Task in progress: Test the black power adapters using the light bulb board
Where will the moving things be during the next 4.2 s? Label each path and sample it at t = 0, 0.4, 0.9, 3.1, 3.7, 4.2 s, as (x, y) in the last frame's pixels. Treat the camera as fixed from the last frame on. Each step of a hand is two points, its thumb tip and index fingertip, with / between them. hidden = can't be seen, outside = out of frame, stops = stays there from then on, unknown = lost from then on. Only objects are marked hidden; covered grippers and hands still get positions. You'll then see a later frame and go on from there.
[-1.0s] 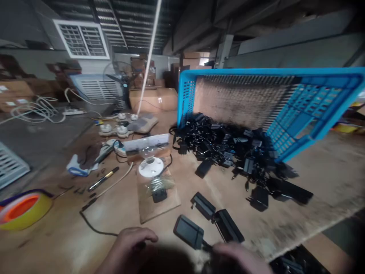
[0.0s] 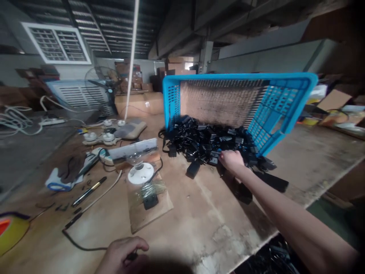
black test lead with connector: (86, 248) (83, 251) (86, 253) (82, 251) (85, 256) (86, 253)
black power adapter: (222, 164) (175, 198) (178, 202) (189, 209) stops
left hand: (146, 254)/(146, 254) (136, 241)/(135, 245) (145, 255)/(146, 260) (146, 245)/(145, 246) (149, 252)/(148, 257) (150, 273)/(155, 269)
right hand: (218, 152)/(220, 155) (178, 190)/(177, 193) (154, 254)/(152, 254) (154, 228)/(157, 237) (159, 234)/(159, 230) (177, 190)/(183, 176)

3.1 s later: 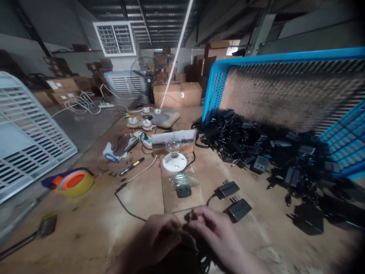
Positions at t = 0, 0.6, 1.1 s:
black power adapter: (228, 190) (231, 193) (219, 181)
left hand: (181, 230)/(178, 230) (182, 237)/(180, 240) (180, 255)/(185, 254)
right hand: (191, 218)/(193, 228) (193, 225)/(192, 220) (212, 187)/(219, 174)

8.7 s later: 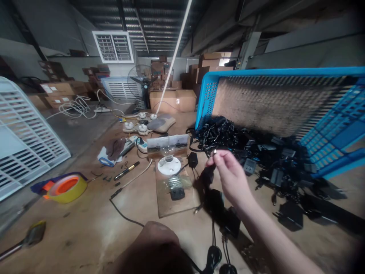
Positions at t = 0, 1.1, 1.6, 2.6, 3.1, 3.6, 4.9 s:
black power adapter: (207, 177) (187, 214) (200, 184) (201, 187) (201, 191) (182, 201) (202, 190)
black power adapter: (193, 160) (208, 174) (208, 174) (220, 158) (214, 173) (214, 173) (207, 174)
left hand: (180, 249)/(180, 257) (180, 241)/(178, 241) (178, 232)/(177, 240) (178, 246)/(178, 254) (178, 242)/(176, 252) (177, 246)/(178, 249) (176, 244)/(177, 238)
right hand: (211, 164)/(207, 168) (191, 237)/(181, 204) (205, 205)/(201, 204) (216, 151)/(216, 145) (207, 202)/(197, 183) (180, 216)/(175, 187) (193, 154)/(184, 155)

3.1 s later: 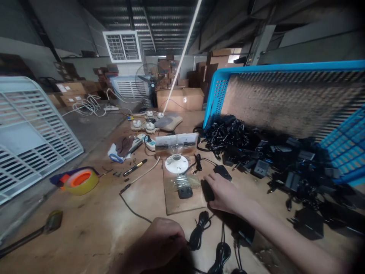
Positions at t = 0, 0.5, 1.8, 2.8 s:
black power adapter: (208, 190) (188, 199) (210, 189) hidden
black power adapter: (222, 173) (222, 173) (216, 173) (202, 182)
left hand: (184, 239)/(182, 248) (182, 242)/(184, 246) (182, 240)/(182, 234) (182, 234)/(182, 241)
right hand: (214, 201)/(204, 182) (186, 214)/(182, 185) (201, 153)/(192, 153) (199, 190)/(197, 166)

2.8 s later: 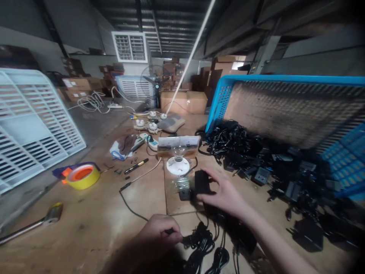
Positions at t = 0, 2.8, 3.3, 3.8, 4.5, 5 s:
black power adapter: hidden hidden hidden hidden (222, 190) (222, 200)

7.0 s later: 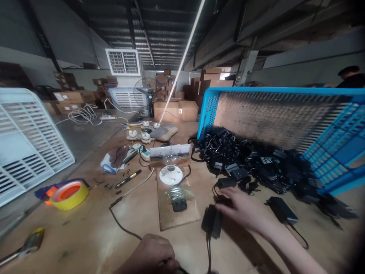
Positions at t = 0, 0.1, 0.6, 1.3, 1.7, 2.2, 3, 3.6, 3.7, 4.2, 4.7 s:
black power adapter: (226, 183) (225, 183) (207, 179) (200, 181) (203, 196) (207, 197) (179, 216) (216, 214) stops
black power adapter: (249, 215) (249, 215) (249, 215) (249, 215) (249, 215) (249, 215) (249, 215) (249, 215) (249, 215) (240, 222) (236, 217)
black power adapter: (282, 210) (282, 210) (282, 210) (282, 210) (282, 210) (282, 210) (282, 210) (282, 210) (282, 210) (268, 219) (246, 232)
left hand: (178, 259)/(170, 271) (177, 260)/(171, 272) (181, 270)/outside outside (171, 249)/(167, 255) (177, 267)/(177, 266) (177, 255)/(167, 262) (179, 264)/(172, 273) (180, 264)/outside (179, 261)/(176, 272) (169, 241)/(168, 252)
right hand: (219, 210)/(215, 197) (230, 203)/(225, 197) (207, 191)/(204, 184) (217, 221)/(209, 222) (182, 256)/(179, 257) (202, 203)/(212, 190) (188, 231)/(176, 198) (227, 212)/(225, 191) (262, 224)/(262, 214) (228, 179)/(224, 175) (190, 248)/(185, 256)

